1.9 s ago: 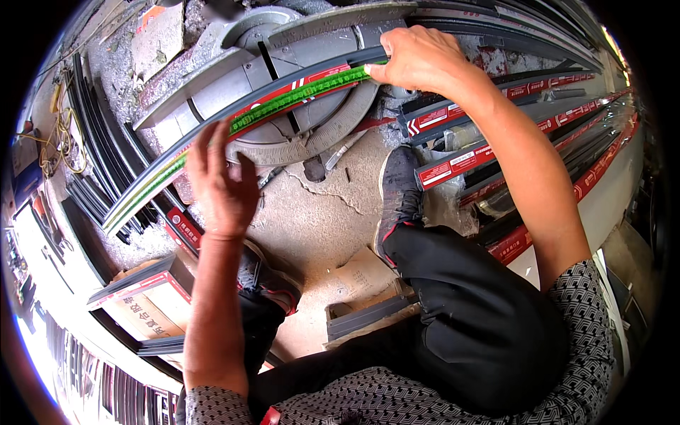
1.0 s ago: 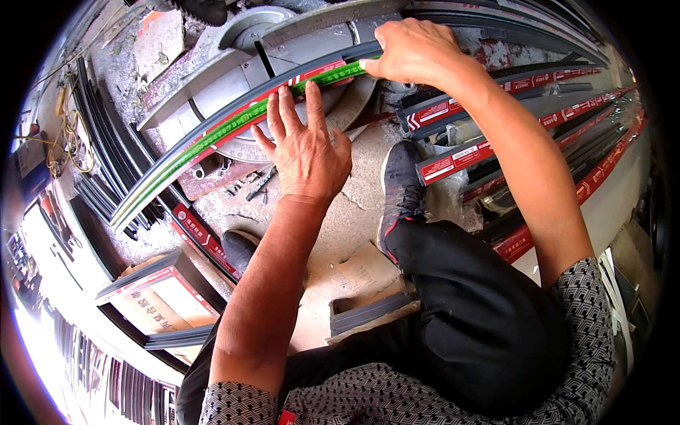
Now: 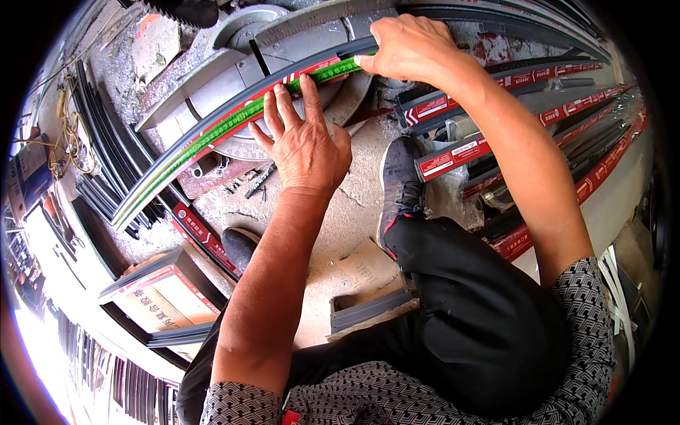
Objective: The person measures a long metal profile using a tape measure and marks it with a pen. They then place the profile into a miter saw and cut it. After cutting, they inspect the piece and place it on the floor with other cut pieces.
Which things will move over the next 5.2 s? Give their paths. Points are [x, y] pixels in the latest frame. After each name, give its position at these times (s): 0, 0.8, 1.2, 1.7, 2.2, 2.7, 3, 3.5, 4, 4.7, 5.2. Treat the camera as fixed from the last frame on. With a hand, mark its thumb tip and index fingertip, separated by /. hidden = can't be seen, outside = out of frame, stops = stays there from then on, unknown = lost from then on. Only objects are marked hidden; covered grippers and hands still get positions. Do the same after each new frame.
long gray metal profile with red label: [251, 92] [248, 94] [248, 92] [250, 92] [249, 93] [223, 115] [223, 116] [223, 116] [215, 120] [239, 100] [241, 96]
tape measure with green blade: [294, 87] [293, 87] [293, 87] [293, 87] [294, 86] [259, 107] [263, 103] [265, 102] [244, 115] [275, 95] [278, 94]
left hand: [330, 128]/[303, 76] [327, 128]/[302, 76] [328, 128]/[303, 76] [328, 128]/[304, 75] [331, 127]/[305, 74] [332, 127]/[307, 76] [338, 122]/[307, 73] [338, 121]/[305, 75] [303, 125]/[277, 83] [187, 167]/[178, 139] [168, 180]/[159, 154]
right hand: [366, 62]/[386, 40] [365, 59]/[387, 42] [365, 61]/[387, 42] [364, 62]/[387, 42] [364, 60]/[392, 42] [371, 61]/[393, 40] [378, 60]/[391, 41] [378, 52]/[391, 40] [377, 56]/[389, 44] [371, 57]/[381, 39] [370, 57]/[380, 39]

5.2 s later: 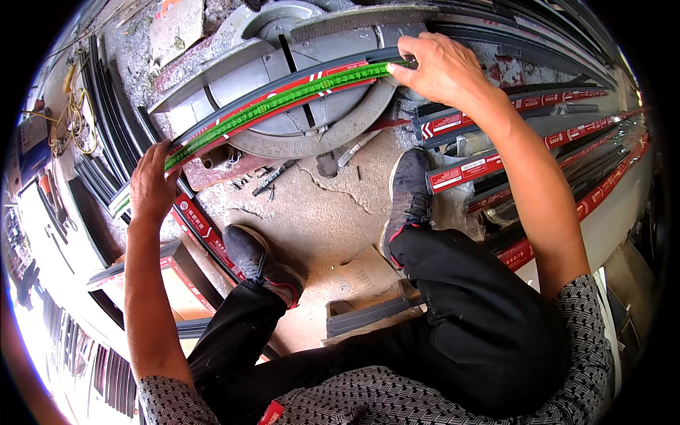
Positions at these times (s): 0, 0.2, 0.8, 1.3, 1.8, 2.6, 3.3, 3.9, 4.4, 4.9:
tape measure with green blade: [301, 92] [301, 92] [296, 91] [292, 90] [292, 91] [307, 82] [309, 82] [313, 83] stops
left hand: [174, 169]/[168, 141] [172, 169]/[167, 141] [162, 170]/[159, 142] [159, 171]/[155, 143] [159, 170]/[152, 135] [366, 120]/[338, 69] [363, 122]/[340, 70] [360, 123]/[338, 69] [355, 125]/[339, 68] [352, 126]/[337, 69]
right hand: [396, 68]/[407, 51] [397, 68]/[406, 48] [383, 70]/[396, 55] [378, 71]/[386, 48] [375, 70]/[388, 54] [375, 69]/[387, 52] [374, 68]/[390, 50] [384, 58]/[407, 35] [387, 141]/[390, 135] [368, 155]/[360, 135]

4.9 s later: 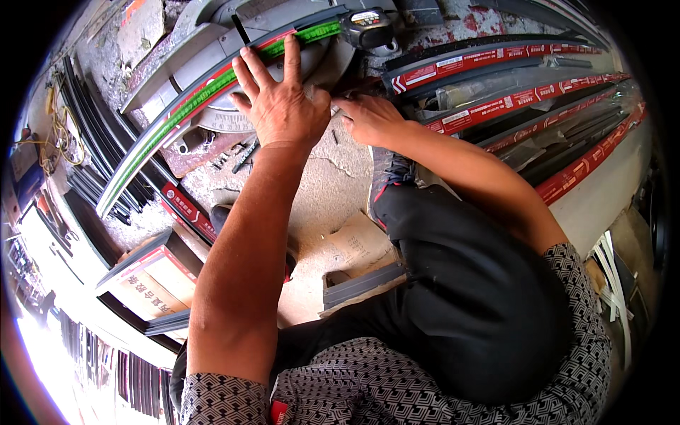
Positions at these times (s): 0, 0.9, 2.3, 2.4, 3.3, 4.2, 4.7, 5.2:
white marker pen: [340, 104] [349, 127] [350, 70] [350, 70] outside outside stops
clear marker cap: hidden [342, 145] [319, 92] [318, 92] [323, 90] stops
right hand: [344, 118]/[333, 99] [344, 124]/[348, 121] [347, 75]/[356, 64] [347, 76]/[355, 66] [300, 5]/outside [291, 18]/[295, 11] [288, 22]/[292, 14] [288, 23]/[294, 15]

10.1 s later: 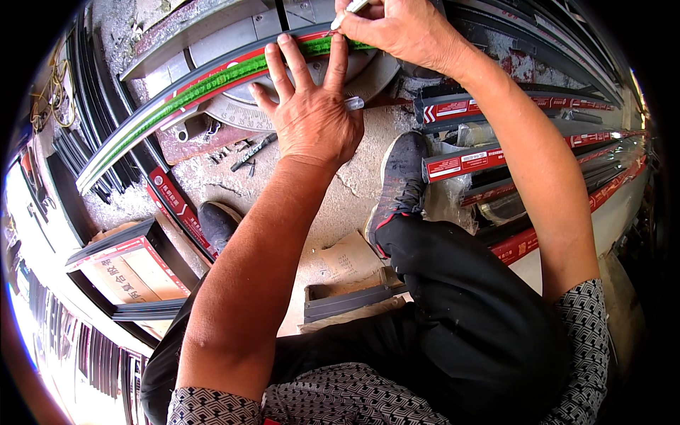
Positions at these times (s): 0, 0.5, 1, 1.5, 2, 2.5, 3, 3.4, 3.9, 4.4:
white marker pen: [357, 4] [357, 4] [356, 5] [357, 4] [357, 4] [356, 4] [356, 4] [348, 4] [432, 54] [395, 90]

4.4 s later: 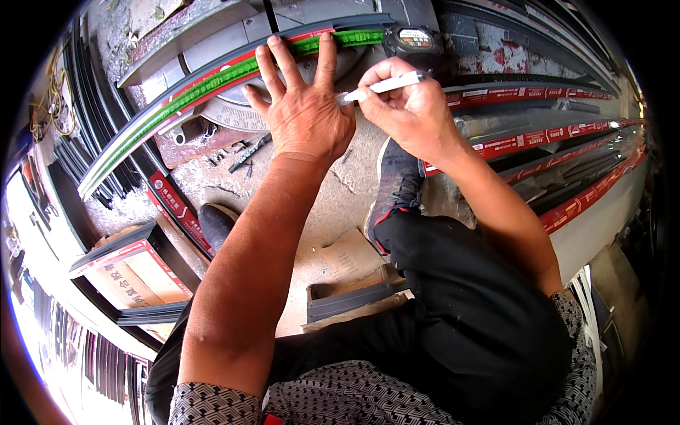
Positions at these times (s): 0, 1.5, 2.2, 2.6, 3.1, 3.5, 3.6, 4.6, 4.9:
long gray metal profile with red label: [238, 53] [206, 80] [195, 83] [195, 83] [192, 89] [176, 89] [184, 83] [213, 73] [213, 72]
tape measure with green blade: [300, 47] [255, 68] [246, 72] [247, 71] [252, 78] [262, 74] [260, 78] [287, 195] [283, 194]
white marker pen: [385, 85] hidden hidden hidden hidden [351, 135] stops
clear marker cap: [343, 99] hidden hidden hidden hidden [330, 154] stops
left hand: [344, 96]/[330, 35] [346, 101]/[331, 34] [351, 95]/[331, 35] [351, 94]/[332, 35] [355, 111]/[338, 47] [251, 89]/[224, 51] [222, 83]/[196, 55] [201, 94]/[159, 89] [197, 95]/[163, 85]
right hand: [359, 98]/[365, 92] [412, 54]/[416, 19] [400, 32]/[400, 20] [400, 32]/[400, 23] [406, 41]/[405, 28] [396, 42]/[401, 32] [393, 44]/[400, 36] [360, 161]/[364, 148] [355, 163]/[357, 141]

